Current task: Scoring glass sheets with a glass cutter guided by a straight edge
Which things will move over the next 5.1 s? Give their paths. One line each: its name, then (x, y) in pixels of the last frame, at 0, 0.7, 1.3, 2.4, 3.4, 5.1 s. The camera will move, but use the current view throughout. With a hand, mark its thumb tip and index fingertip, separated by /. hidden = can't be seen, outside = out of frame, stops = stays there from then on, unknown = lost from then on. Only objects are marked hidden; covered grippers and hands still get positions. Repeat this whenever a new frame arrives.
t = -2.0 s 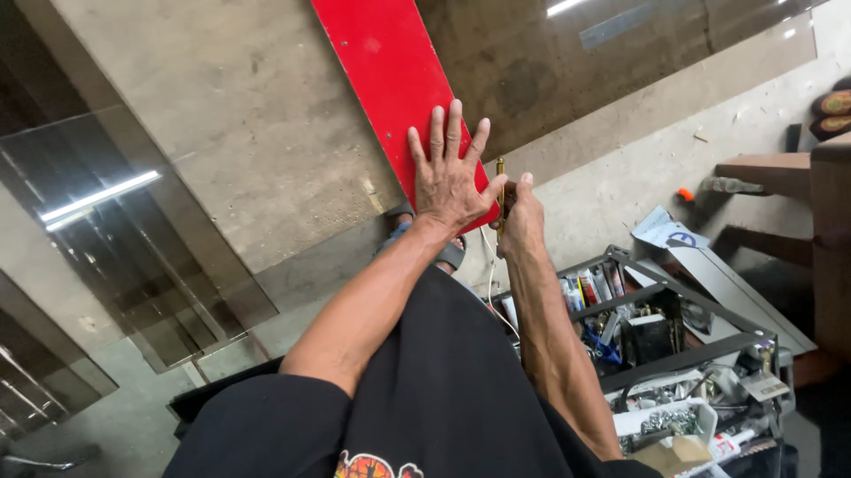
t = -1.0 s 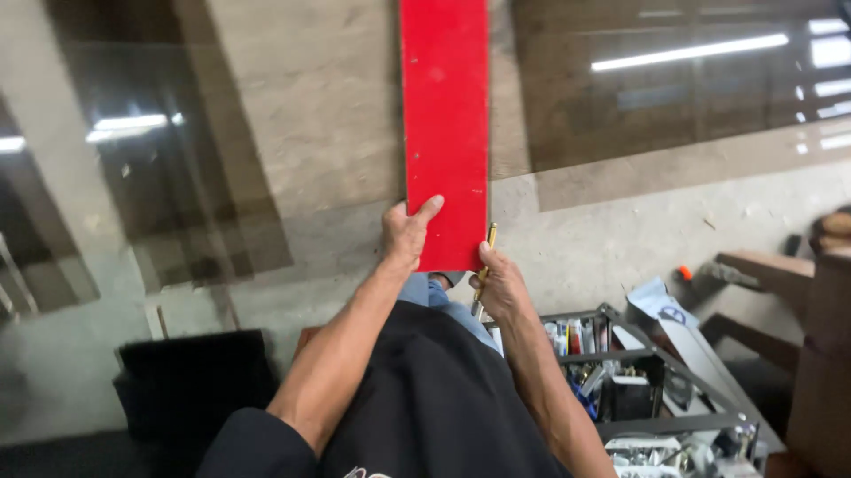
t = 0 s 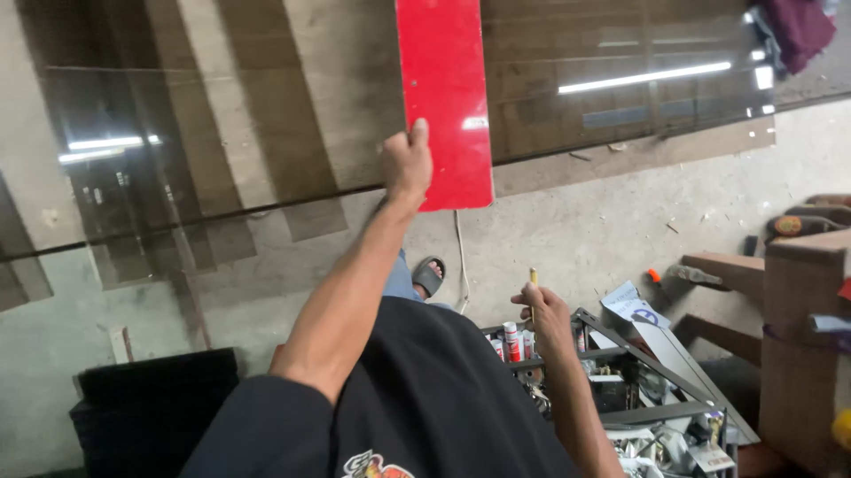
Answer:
red straight edge board: (445, 100) (486, 56) (514, 24) (495, 38) outside hidden
brass glass cutter: (533, 295) (631, 185) (723, 112) (654, 41) outside (555, 294)
left hand: (422, 121)/(425, 154) (499, 71)/outside (617, 117)/(621, 112) (505, 51)/outside (521, 31)/outside unknown
right hand: (528, 282)/(522, 291) (622, 169)/(617, 178) (770, 81)/(702, 77) (668, 18)/(618, 26) outside (537, 279)/(536, 289)

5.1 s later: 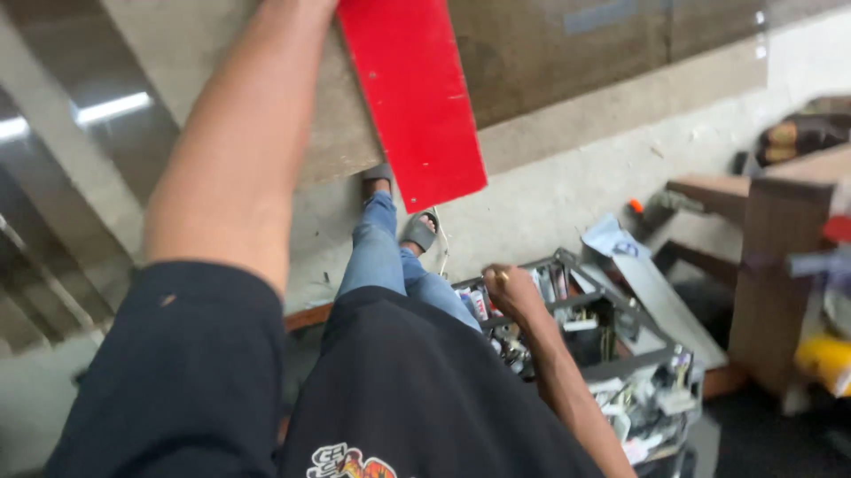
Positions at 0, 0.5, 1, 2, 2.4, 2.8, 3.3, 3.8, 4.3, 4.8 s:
red straight edge board: hidden (387, 66) (380, 48) (353, 50) (259, 86) (59, 65) outside stops
brass glass cutter: (501, 278) (484, 213) (477, 177) (441, 273) (385, 278) (422, 227) (514, 190) (535, 224) (604, 296) (685, 306)
large tinted glass sheet: (605, 73) (605, 73) (605, 73) (605, 73) (605, 73) (605, 73) (605, 73) outside outside outside
right hand: (481, 265)/(483, 273) (487, 193)/(479, 187) (510, 151)/(475, 157) (432, 229)/(435, 233) (357, 244)/(366, 244) (406, 237)/(412, 246) (533, 153)/(514, 152) (541, 184)/(526, 184) (593, 259)/(572, 258) (653, 276)/(631, 277)

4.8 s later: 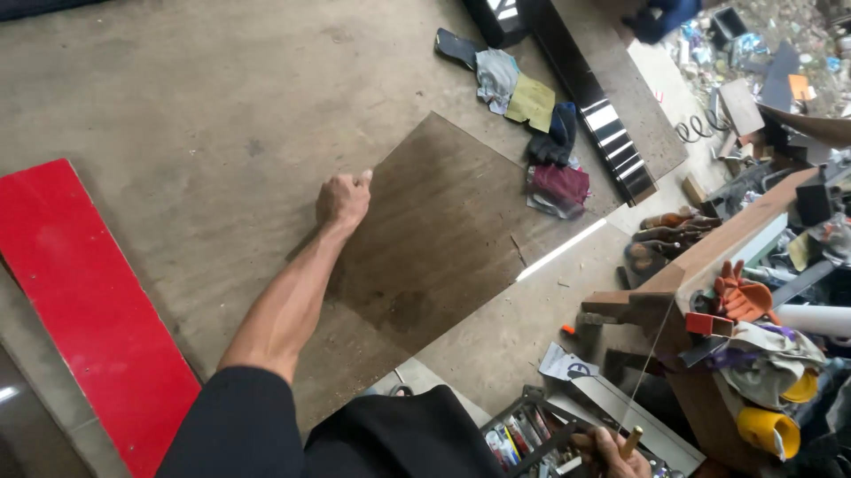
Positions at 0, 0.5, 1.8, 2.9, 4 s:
brass glass cutter: (629, 445) (626, 336) (439, 83) (512, 198) (573, 278)
large tinted glass sheet: (485, 292) (462, 270) (416, 240) (414, 208) (414, 220)
left hand: (366, 172)/(351, 201) (268, 266)/(271, 300) (455, 385)/(464, 371) (480, 327)/(493, 307) (400, 366)/(421, 358)
right hand: (599, 426)/(586, 429) (608, 340)/(603, 359) (435, 98)/(458, 97) (512, 203)/(521, 199) (549, 273)/(551, 285)

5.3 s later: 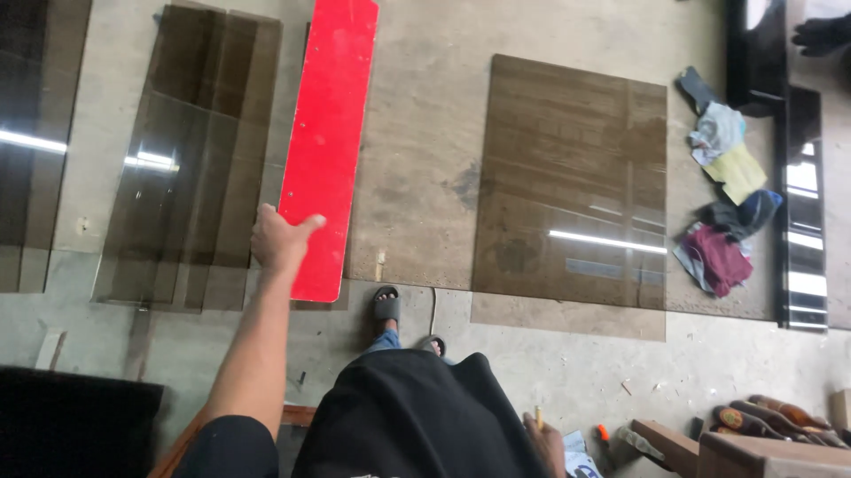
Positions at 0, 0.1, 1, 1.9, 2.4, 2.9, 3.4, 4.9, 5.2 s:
red straight edge board: (327, 149) (331, 145) (485, 186) (489, 177) (488, 192) (488, 192) (488, 192) (488, 192) (483, 217)
brass glass cutter: (539, 421) (530, 423) (515, 477) (547, 425) (621, 384) (649, 404) (583, 349) (681, 263) (689, 332)
left hand: (321, 216)/(269, 211) (310, 210)/(284, 216) (452, 246)/(437, 240) (492, 228)/(476, 171) (515, 238)/(503, 186) (587, 354)/(583, 362) (543, 304)/(542, 308) (492, 201)/(475, 169) (476, 291)/(470, 300)
right hand: (527, 415)/(524, 435) (518, 417)/(518, 440) (506, 464)/outside (538, 408)/(522, 415) (664, 374)/(639, 357) (670, 397)/(635, 366) (586, 329)/(558, 310) (672, 245)/(676, 239) (698, 320)/(690, 313)

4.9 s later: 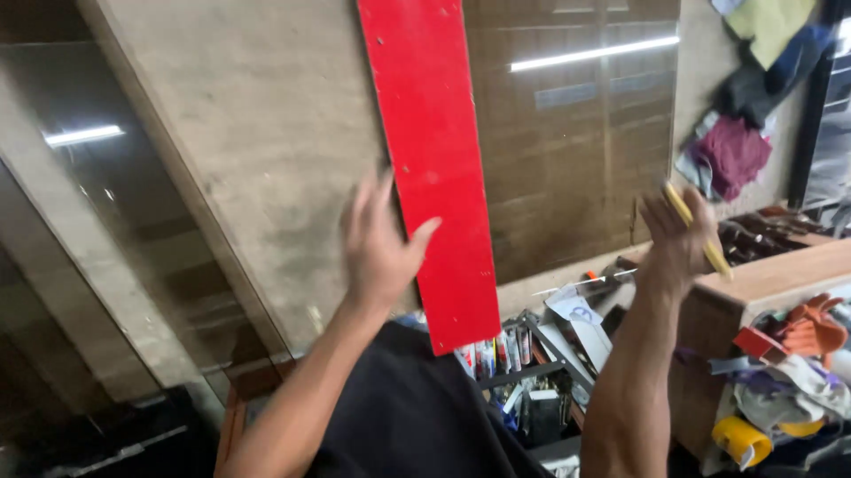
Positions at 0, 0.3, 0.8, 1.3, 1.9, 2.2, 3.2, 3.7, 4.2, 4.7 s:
red straight edge board: (432, 166) (430, 191) (422, 205) (424, 199) (427, 197) (424, 158) (424, 137) (427, 179) (436, 238) (444, 259)
brass glass cutter: (695, 228) (700, 307) (703, 319) (691, 227) (642, 209) (534, 20) outside (500, 93) (515, 336) (498, 359)
left hand: (435, 229)/(396, 194) (447, 323)/(444, 321) (445, 324)/(434, 316) (438, 250)/(395, 224) (439, 238)/(419, 162) (446, 230)/(446, 132) (442, 223)/(445, 131) (446, 226)/(446, 128) (445, 218)/(438, 142) (470, 234)/(466, 181)
right hand: (684, 206)/(688, 187) (714, 300)/(701, 276) (715, 306)/(709, 290) (710, 221)/(704, 194) (645, 184)/(625, 170) outside outside (479, 79)/(469, 88) (513, 326)/(498, 306) (479, 358)/(483, 364)

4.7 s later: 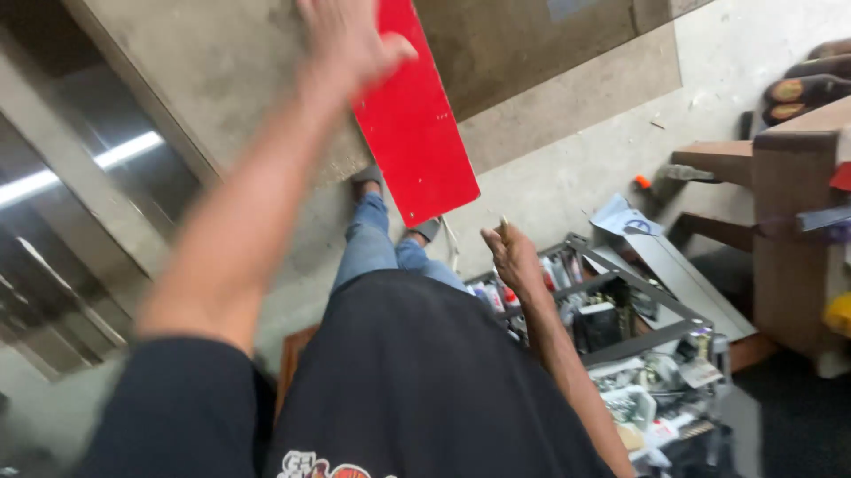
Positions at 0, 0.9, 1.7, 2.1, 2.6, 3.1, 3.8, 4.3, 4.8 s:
red straight edge board: (406, 106) (361, 43) (348, 37) (330, 72) (135, 128) (282, 77) outside outside outside
brass glass cutter: (505, 232) (469, 161) (443, 235) (436, 271) (442, 260) (523, 276) (587, 243) (665, 85) (659, 190)
narrow tinted glass strip: hidden hidden hidden hidden (66, 142) (98, 97) stops
left hand: (425, 66)/outside (481, 157)/(460, 94) (381, 187)/(368, 199) (385, 199)/(352, 192) (226, 228)/(223, 240) (300, 166)/(316, 188) (429, 62)/outside (514, 95)/(526, 102) (559, 133)/(566, 134)
right hand: (482, 232)/(491, 244) (496, 153)/(475, 163) (433, 191)/(437, 196) (414, 233)/(422, 239) (428, 243)/(428, 244) (515, 249)/(511, 248) (574, 237)/(566, 235) (708, 47)/(683, 27) (637, 173)/(592, 135)

